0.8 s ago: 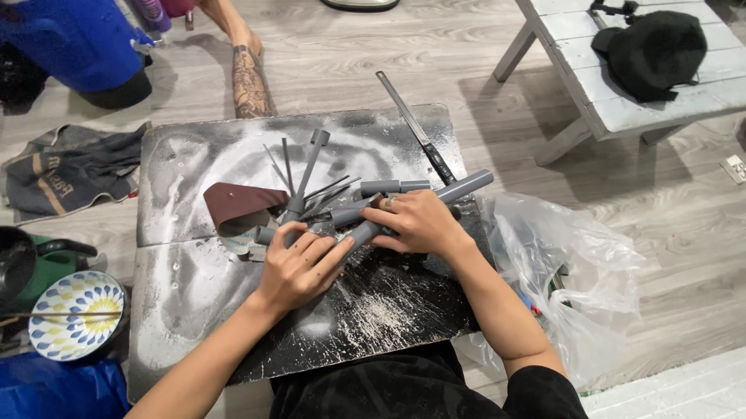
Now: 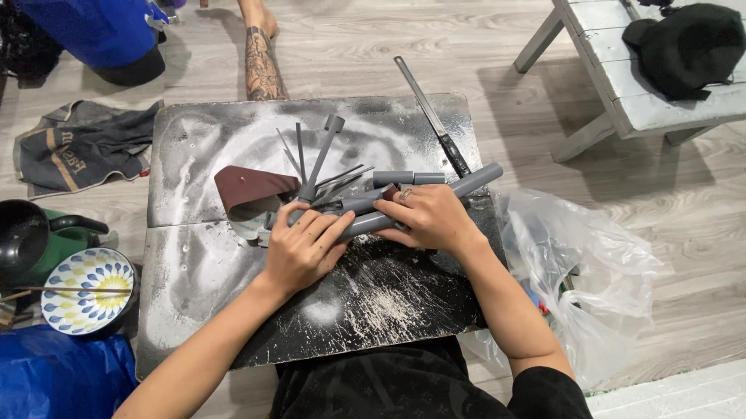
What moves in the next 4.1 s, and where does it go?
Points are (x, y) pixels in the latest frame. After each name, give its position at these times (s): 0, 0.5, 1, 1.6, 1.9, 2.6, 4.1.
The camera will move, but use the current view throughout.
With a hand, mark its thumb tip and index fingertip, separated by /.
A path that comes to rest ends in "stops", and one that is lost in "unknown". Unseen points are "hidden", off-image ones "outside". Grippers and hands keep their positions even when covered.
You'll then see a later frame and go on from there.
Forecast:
left hand: (345, 231)/(354, 213) (355, 247)/(352, 239) (355, 244)/(352, 238) (354, 245)/(353, 238) (356, 244)/(353, 237) (353, 245)/(353, 236) (357, 242)/(362, 217)

